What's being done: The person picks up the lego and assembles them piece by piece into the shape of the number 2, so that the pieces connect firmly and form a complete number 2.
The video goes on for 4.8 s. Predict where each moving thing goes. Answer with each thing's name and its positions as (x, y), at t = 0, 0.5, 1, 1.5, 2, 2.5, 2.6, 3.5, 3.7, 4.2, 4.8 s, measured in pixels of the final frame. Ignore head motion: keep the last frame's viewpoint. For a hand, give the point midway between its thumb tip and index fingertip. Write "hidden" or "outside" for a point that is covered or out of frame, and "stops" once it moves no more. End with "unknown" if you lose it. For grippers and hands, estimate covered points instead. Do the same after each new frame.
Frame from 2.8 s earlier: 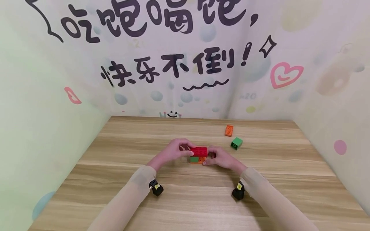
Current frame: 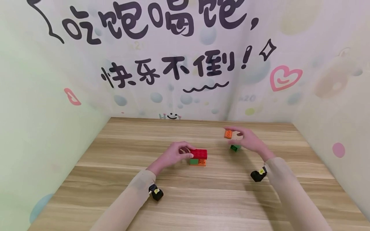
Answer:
green square lego brick: (235, 148) (235, 148) (236, 145) (235, 146) (235, 147) (234, 143) (233, 142) (226, 138) (223, 138) (219, 139) (213, 139)
right hand: (225, 135) (234, 139) (234, 143) (235, 145) (235, 146) (234, 143) (233, 142) (226, 137) (224, 137) (219, 137) (213, 138)

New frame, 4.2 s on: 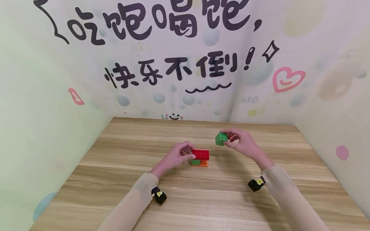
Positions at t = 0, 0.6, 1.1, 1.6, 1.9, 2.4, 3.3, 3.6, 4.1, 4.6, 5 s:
green square lego brick: (221, 139) (216, 140) (211, 142) (207, 145) (206, 147) (206, 149) stops
right hand: (221, 138) (215, 138) (210, 141) (207, 144) (205, 146) stops

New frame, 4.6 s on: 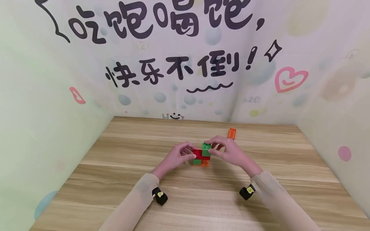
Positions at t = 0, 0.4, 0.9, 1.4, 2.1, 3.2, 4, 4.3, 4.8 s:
right hand: (206, 148) (205, 147) (205, 148) (206, 149) (206, 150) (206, 147) (206, 148) (206, 147) (218, 124)

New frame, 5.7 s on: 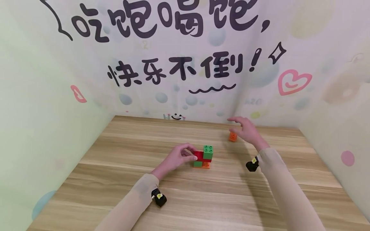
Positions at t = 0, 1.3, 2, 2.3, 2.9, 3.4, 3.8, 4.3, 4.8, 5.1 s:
flat orange lego plate: (233, 137) (232, 139) (228, 147) (227, 149) (226, 146) (224, 149) (227, 150) (233, 150) (233, 153) (231, 153)
right hand: (228, 124) (228, 140) (225, 148) (226, 150) (223, 147) (222, 147) (226, 147) (233, 148) (234, 153) (233, 154)

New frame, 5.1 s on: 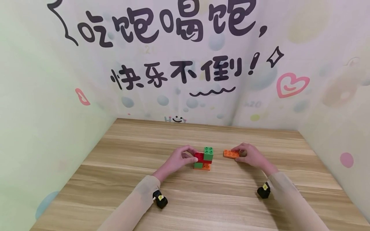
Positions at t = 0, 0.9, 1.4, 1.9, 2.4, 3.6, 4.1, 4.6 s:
flat orange lego plate: (231, 154) (232, 154) (232, 151) (229, 144) (225, 141) (213, 141) (210, 143) (206, 146)
right hand: (233, 155) (234, 153) (233, 151) (231, 145) (226, 142) (215, 143) (211, 145) (208, 147)

